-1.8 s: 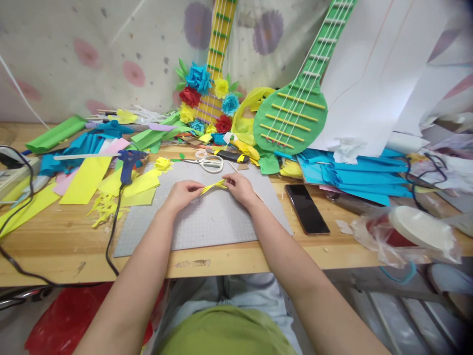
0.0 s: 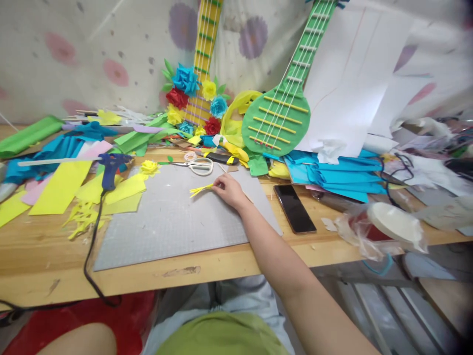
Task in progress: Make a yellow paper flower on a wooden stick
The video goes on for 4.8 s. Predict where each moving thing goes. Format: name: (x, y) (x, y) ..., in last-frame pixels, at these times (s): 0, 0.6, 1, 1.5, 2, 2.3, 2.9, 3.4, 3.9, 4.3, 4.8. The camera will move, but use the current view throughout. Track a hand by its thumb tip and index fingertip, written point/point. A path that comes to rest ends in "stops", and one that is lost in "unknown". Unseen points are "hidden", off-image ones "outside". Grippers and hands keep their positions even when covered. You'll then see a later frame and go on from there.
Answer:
yellow paper petal cutout: (203, 188) (206, 187) (208, 185) (212, 193) (205, 192) (201, 196) (208, 194) (210, 188) (211, 193) (204, 194) (209, 191)

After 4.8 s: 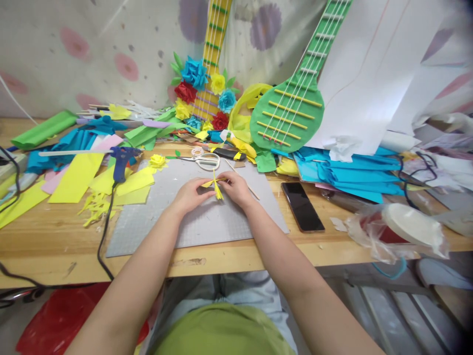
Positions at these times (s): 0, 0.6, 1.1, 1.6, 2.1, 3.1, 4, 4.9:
right hand: (219, 182)/(215, 180) (219, 181)/(216, 180) (219, 180)/(217, 180) (219, 182)/(216, 181) (219, 183)/(216, 181) (212, 190)/(212, 184) stops

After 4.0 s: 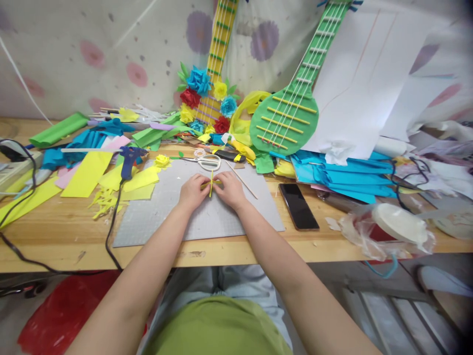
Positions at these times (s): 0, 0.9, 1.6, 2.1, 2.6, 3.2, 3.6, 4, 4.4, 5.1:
right hand: (214, 185)/(212, 182) (214, 188)/(212, 186) (215, 188)/(216, 190) (215, 188)/(215, 189) (214, 187)/(213, 189) (216, 188)/(215, 186) (218, 186)/(216, 181) (219, 185)/(218, 182) (217, 183)/(216, 184) (223, 180)/(220, 181)

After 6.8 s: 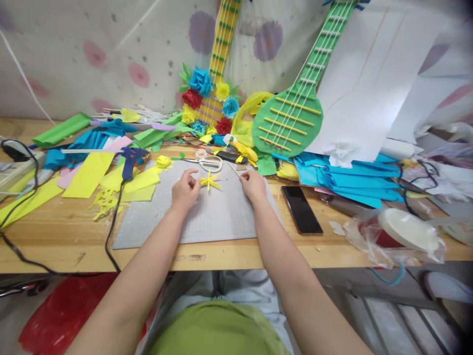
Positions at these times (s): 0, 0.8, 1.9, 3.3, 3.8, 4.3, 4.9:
thin wooden stick: (241, 178) (242, 179) (233, 190) stops
left hand: (198, 180)/(197, 172) (210, 190)/(211, 185) (208, 189)/(209, 182) (207, 187)/(211, 182) (208, 183)/(211, 183) (208, 184)/(211, 183) (211, 188)/(214, 180)
right hand: (242, 177)/(242, 176) (244, 178)/(241, 177) (215, 187)/(211, 183) stops

